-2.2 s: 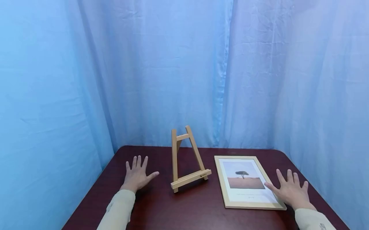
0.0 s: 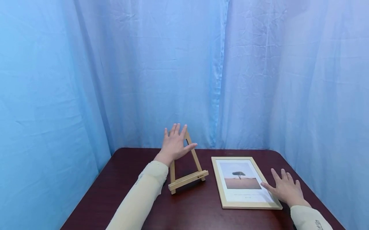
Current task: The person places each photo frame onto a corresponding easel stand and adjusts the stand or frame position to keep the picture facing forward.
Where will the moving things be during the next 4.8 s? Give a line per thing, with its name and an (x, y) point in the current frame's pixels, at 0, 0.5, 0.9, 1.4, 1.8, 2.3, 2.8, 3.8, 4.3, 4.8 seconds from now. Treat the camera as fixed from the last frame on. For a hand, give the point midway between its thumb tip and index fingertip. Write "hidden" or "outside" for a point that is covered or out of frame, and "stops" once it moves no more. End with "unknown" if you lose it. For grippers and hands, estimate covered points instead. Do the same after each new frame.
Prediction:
left hand: (194, 134) (208, 140) (213, 146) (216, 153) (218, 156) (221, 163) (222, 170) (224, 181) (223, 184) (223, 187)

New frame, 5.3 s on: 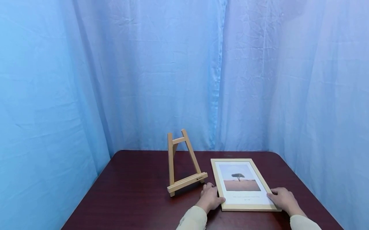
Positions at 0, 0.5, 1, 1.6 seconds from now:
wooden photo frame with tree picture: (242, 183) (243, 183) (243, 178) (243, 163)
left hand: (224, 194) (225, 193) (224, 184) (223, 172)

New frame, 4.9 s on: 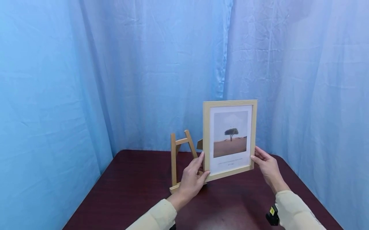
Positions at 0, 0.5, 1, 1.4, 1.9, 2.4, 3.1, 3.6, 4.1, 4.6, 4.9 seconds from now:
wooden photo frame with tree picture: (230, 139) (223, 141) (213, 141) (206, 142) (200, 144) (195, 146) (190, 149) (187, 151) stops
small wooden easel stand: (175, 179) (175, 179) (175, 179) (175, 179) (175, 179) (175, 179) (175, 179) (175, 179) (175, 179) (192, 180) (192, 180)
left hand: (210, 160) (204, 161) (194, 160) (187, 162) (182, 163) (177, 165) (172, 169) (169, 171) stops
right hand: (254, 150) (247, 150) (239, 149) (232, 150) (227, 151) (222, 153) (217, 154) (214, 156) (212, 157) stops

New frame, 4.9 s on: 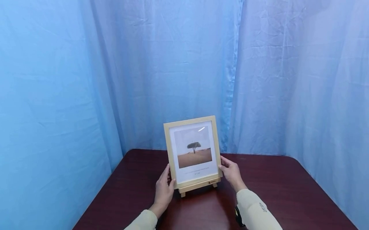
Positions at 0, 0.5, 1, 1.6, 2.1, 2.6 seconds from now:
wooden photo frame with tree picture: (194, 152) (195, 152) (197, 152) (199, 151) stops
left hand: (175, 170) (176, 169) (177, 166) (178, 164) stops
right hand: (222, 160) (224, 161) (226, 163) (228, 165) stops

